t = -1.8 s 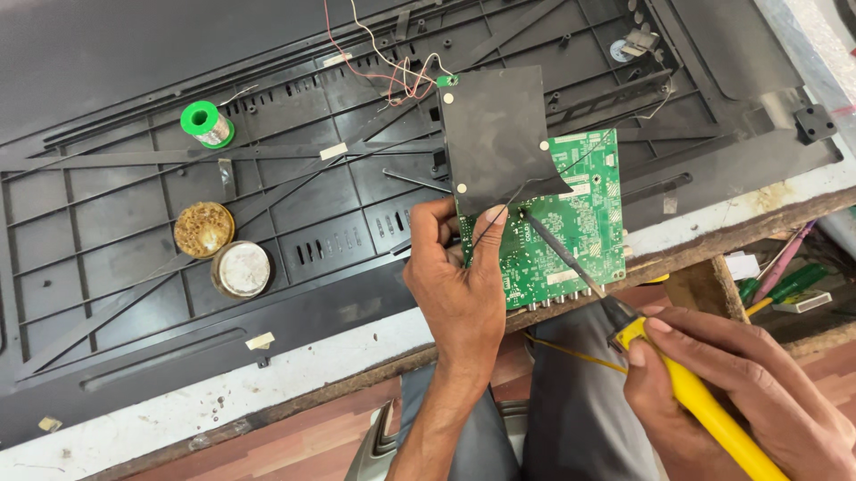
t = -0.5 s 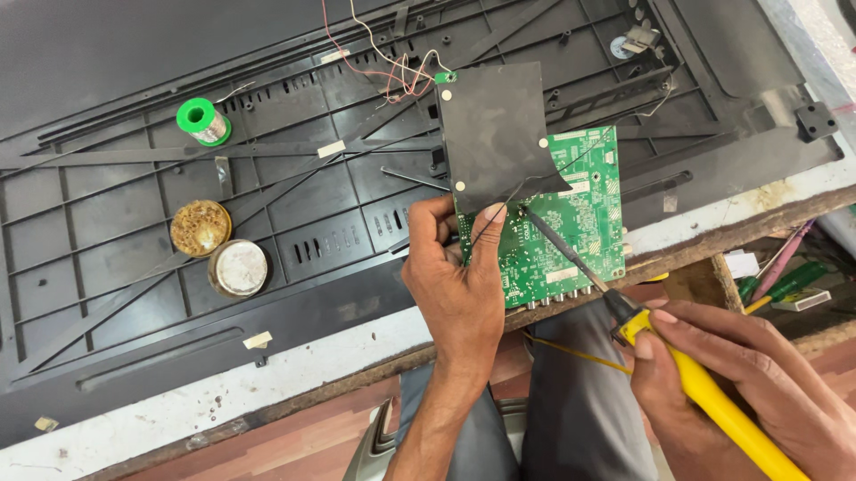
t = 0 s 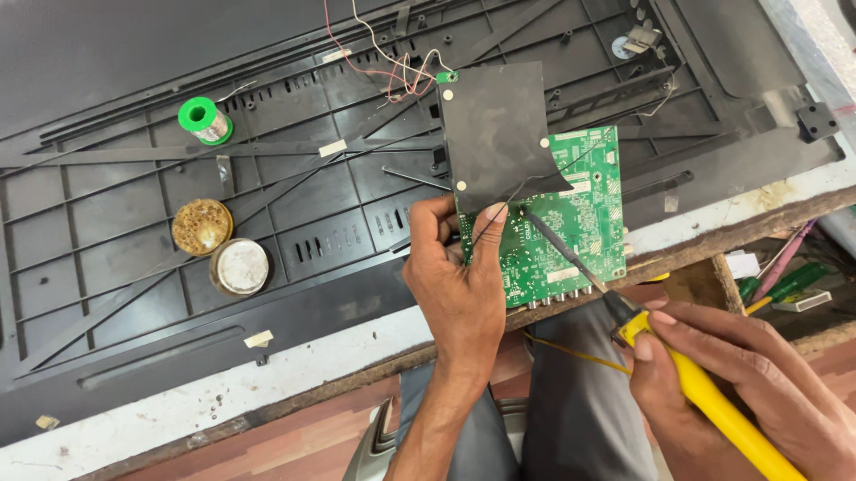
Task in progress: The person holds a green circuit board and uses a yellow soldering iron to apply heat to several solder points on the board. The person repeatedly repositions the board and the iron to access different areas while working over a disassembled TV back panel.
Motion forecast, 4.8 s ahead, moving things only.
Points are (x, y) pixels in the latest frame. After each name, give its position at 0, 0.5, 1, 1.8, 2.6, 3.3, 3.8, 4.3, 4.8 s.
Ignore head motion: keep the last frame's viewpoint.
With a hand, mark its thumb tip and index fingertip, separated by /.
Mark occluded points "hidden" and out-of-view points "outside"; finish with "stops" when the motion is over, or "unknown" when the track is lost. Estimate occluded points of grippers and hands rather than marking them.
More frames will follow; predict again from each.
green circuit board with black shield: (535, 198) (535, 199) (537, 197) (540, 198) (537, 201) (546, 199) (662, 200) (764, 163) (743, 165)
yellow soldering iron: (653, 341) (651, 342) (654, 342) (651, 349) (591, 363) (769, 383) (803, 300) outside outside
left hand: (500, 204)/(471, 211) (501, 206)/(472, 211) (501, 205)/(472, 211) (503, 206)/(474, 211) (499, 207)/(473, 217) (515, 211)/(480, 209) (685, 273)/(644, 203) (684, 212)/(691, 190) (707, 196)/(706, 171)
right hand: (637, 327)/(662, 320) (636, 329)/(660, 321) (638, 326)/(661, 324) (635, 337)/(658, 326) (581, 376)/(583, 357) (758, 382)/(749, 350) (635, 313)/(796, 293) outside (825, 294)/outside

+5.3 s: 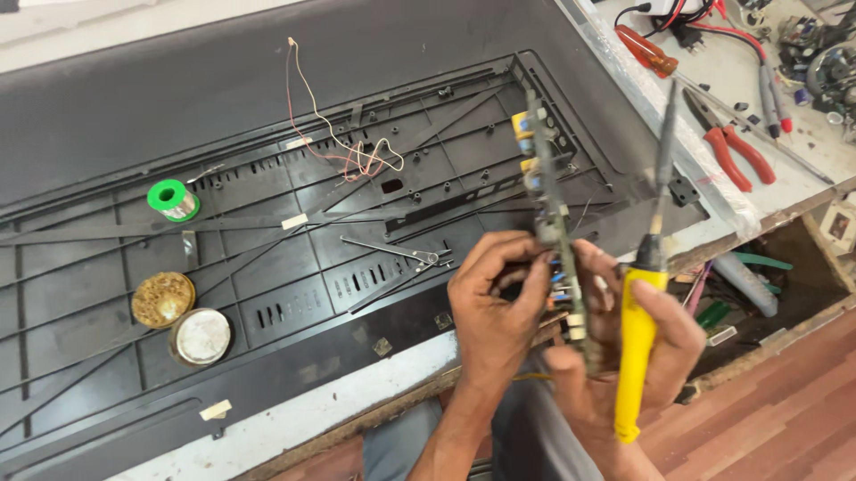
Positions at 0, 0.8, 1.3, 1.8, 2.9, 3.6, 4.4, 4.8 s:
green circuit board with black shield: (556, 230) (515, 247) (526, 247) (521, 246) (526, 250) stops
yellow soldering iron: (645, 285) (711, 302) (699, 303) (687, 287) (690, 283) stops
left hand: (545, 259)/(543, 245) (503, 257)/(505, 234) (534, 270)/(518, 231) (539, 271)/(523, 250) (541, 271)/(525, 243) (546, 271)/(531, 241) stops
right hand: (559, 357)/(648, 289) (749, 346)/(715, 282) (752, 305)/(691, 277) (736, 287)/(674, 263) (734, 280)/(672, 260) (737, 269)/(675, 258) (736, 270)/(673, 261) (738, 276)/(676, 261)

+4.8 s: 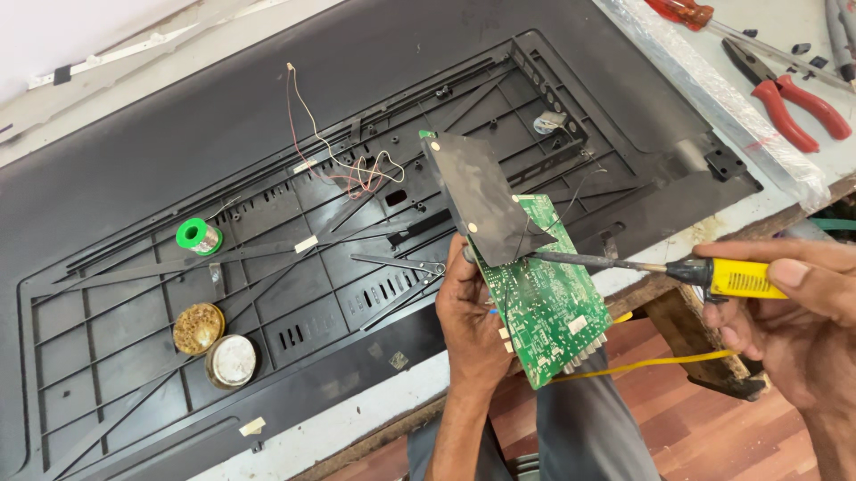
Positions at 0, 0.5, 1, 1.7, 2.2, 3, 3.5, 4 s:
green circuit board with black shield: (519, 259) (515, 254) (522, 256) (533, 261) (611, 208) (522, 267) (519, 277) (498, 274)
yellow soldering iron: (732, 278) (719, 283) (818, 328) (664, 361) (743, 311) (637, 367) (524, 363) (785, 312)
left hand: (535, 276)/(518, 245) (526, 277)/(513, 250) (515, 277)/(494, 228) (514, 282)/(518, 262) (533, 339)/(531, 335) (476, 438)/(476, 428) (419, 468)/(417, 460) unknown
right hand: (785, 271)/(712, 254) (771, 279)/(702, 252) (849, 300)/(763, 280) (593, 360)/(640, 358) (678, 330)/(727, 332) (563, 367)/(604, 376) (491, 368)/(497, 367) (777, 333)/(792, 297)

